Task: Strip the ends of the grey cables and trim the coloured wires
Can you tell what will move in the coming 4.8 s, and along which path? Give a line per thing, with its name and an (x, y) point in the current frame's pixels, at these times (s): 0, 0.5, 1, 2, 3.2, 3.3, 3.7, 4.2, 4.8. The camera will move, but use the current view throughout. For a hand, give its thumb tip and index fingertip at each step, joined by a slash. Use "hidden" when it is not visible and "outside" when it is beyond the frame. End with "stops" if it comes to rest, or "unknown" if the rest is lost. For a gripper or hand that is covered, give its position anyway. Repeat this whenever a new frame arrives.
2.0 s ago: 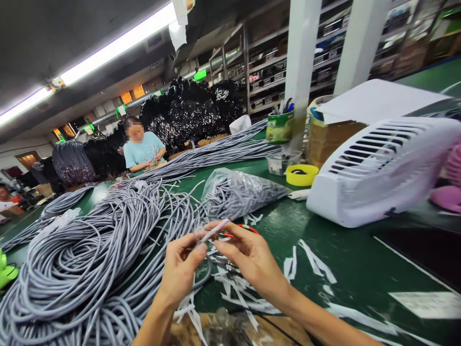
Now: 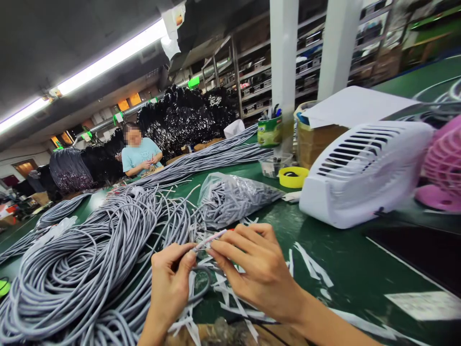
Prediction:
grey cable with stripped end: (199, 246) (201, 247) (201, 249) (197, 262) (202, 270) (209, 262) (205, 254) (179, 235) (201, 248)
thin black pick tool: hidden hidden (244, 248) hidden (243, 269) (244, 268) (241, 269) (245, 345) (231, 261)
left hand: (194, 250)/(203, 250) (195, 250)/(204, 251) (202, 254)/(207, 250) (184, 248)/(192, 270) (184, 245)/(200, 252) (208, 261)/(213, 253) (206, 250)/(208, 248) (185, 238)/(185, 241) (200, 252)/(203, 246)
right hand: (214, 243)/(211, 253) (212, 244)/(212, 254) (211, 243)/(214, 257) (194, 267)/(202, 265) (208, 259)/(213, 273) (216, 256)/(214, 268) (217, 256)/(217, 270) (220, 306)/(222, 332) (212, 253)/(210, 259)

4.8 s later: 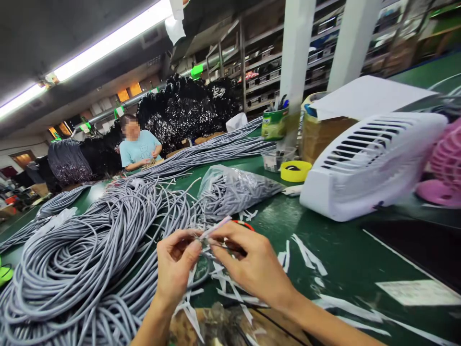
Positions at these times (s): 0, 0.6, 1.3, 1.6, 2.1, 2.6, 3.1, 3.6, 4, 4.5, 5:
grey cable with stripped end: (202, 237) (193, 253) (191, 253) (195, 241) (197, 240) (200, 247) (207, 247) (194, 238) (191, 240) (201, 250) (178, 235)
thin black pick tool: (232, 250) (235, 247) (238, 243) (239, 237) hidden hidden hidden hidden hidden hidden hidden
left hand: (201, 241)/(204, 236) (208, 244)/(210, 246) (191, 235)/(192, 245) (199, 242)/(198, 238) (190, 239)/(200, 241) (193, 242)/(203, 250) (203, 246)/(210, 252) (194, 238)/(201, 236) (195, 242)/(203, 236) (196, 243)/(203, 250) (174, 227)/(177, 234)
right hand: (213, 242)/(210, 247) (221, 227)/(224, 232) (219, 228)/(217, 235) (221, 223)/(222, 222) (218, 239)/(219, 243) (214, 243)/(218, 257) (206, 245)/(213, 262) (216, 265)/(218, 281) (219, 245)/(225, 262) (220, 236)/(225, 252) (222, 270)/(228, 274)

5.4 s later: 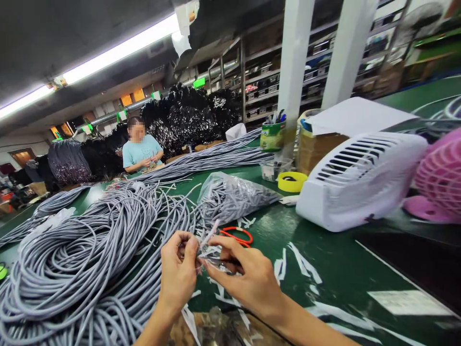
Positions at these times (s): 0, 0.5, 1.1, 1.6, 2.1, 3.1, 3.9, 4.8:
grey cable with stripped end: (200, 249) (207, 252) (201, 256) (212, 264) (210, 273) (205, 264) (197, 247) (208, 251)
thin black pick tool: (222, 261) (234, 255) hidden hidden hidden hidden hidden hidden
left hand: (200, 235)/(197, 248) (204, 240)/(202, 251) (195, 237)/(197, 252) (202, 248)/(207, 257) (198, 239)/(199, 252) (199, 238)/(199, 245) (197, 247)/(203, 267) (206, 251)/(212, 252)
right hand: (208, 254)/(205, 246) (213, 250)/(211, 260) (213, 251)/(229, 274) (207, 270)/(202, 257) (203, 271)/(202, 272) (215, 252)/(212, 264) (229, 249)/(225, 256) (228, 254)/(224, 259)

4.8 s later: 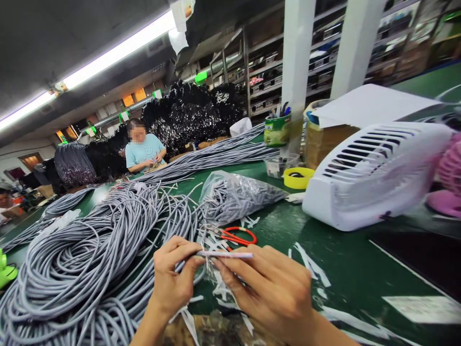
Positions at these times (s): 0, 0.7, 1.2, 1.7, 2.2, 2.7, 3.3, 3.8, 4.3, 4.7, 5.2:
grey cable with stripped end: (203, 254) (202, 252) (202, 253) (205, 259) (207, 257) (202, 259) (192, 243) (202, 251) (199, 251) (202, 253) (204, 255)
thin black pick tool: hidden hidden hidden hidden hidden hidden hidden hidden hidden (236, 274) (237, 284)
left hand: (201, 254)/(208, 255) (197, 253)/(204, 252) (197, 254)/(205, 253) (205, 260)/(209, 261) (206, 258)/(211, 261) (196, 251)/(200, 259) (193, 247)/(196, 242) (207, 255)/(205, 245) (205, 256)/(198, 248) (209, 256)/(207, 249) (210, 257)/(210, 253)
right hand: (222, 257)/(218, 262) (222, 254)/(218, 261) (221, 256)/(219, 265) (220, 259)/(220, 271) (224, 262)/(221, 271) (201, 261)/(206, 266) (219, 245)/(220, 247) (215, 253)/(209, 252) (239, 239)/(237, 238) (216, 250)/(211, 261) (215, 253)/(208, 262)

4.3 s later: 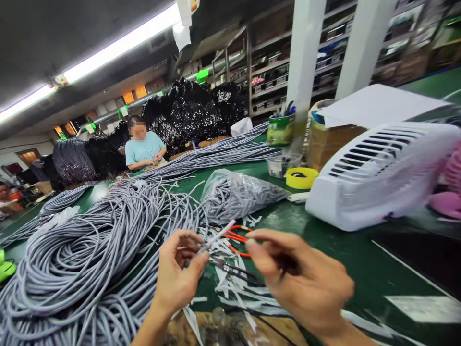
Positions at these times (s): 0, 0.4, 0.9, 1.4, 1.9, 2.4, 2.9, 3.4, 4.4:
grey cable with stripped end: (204, 249) (207, 250) (210, 253) (204, 268) (203, 267) (196, 253) (198, 249) (200, 248) (209, 262)
thin black pick tool: hidden (243, 272) (245, 282) (257, 301) (249, 293) (241, 287) hidden hidden (265, 272)
left hand: (211, 254)/(203, 246) (215, 254)/(213, 246) (216, 254)/(215, 251) (209, 266)/(214, 274) (219, 282)/(213, 241) (198, 252)/(204, 254) (196, 240)/(197, 250) (198, 236)/(196, 249) (208, 244)/(204, 256)
right hand: (247, 237)/(245, 235) (222, 248)/(217, 259) (222, 251)/(213, 260) (219, 264)/(207, 262) (213, 262)/(212, 278) (212, 265)/(219, 285) (232, 227)/(228, 236) (215, 249)/(210, 254) (233, 248)/(227, 256)

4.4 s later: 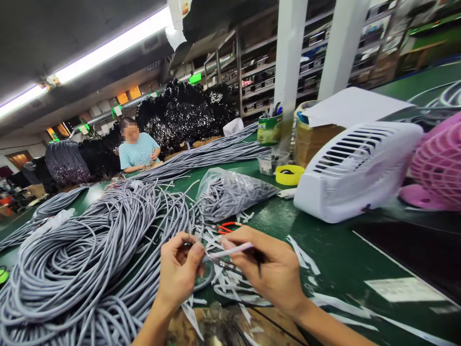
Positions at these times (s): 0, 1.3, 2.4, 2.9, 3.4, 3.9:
grey cable with stripped end: (207, 258) (216, 264) (212, 257) (203, 257) (207, 263) (210, 257)
thin black pick tool: (259, 264) (268, 284) (282, 276) (272, 263) (267, 266) hidden
left hand: (205, 240)/(201, 252) (217, 264)/(220, 266) (213, 257)/(217, 258) (208, 257)/(218, 254) (214, 259)/(221, 272) (208, 255)/(220, 258)
right hand: (228, 243)/(223, 251) (232, 249)/(227, 253) (234, 244)/(223, 250) (228, 245)/(218, 254) (226, 253)/(217, 264) (221, 253)/(243, 279)

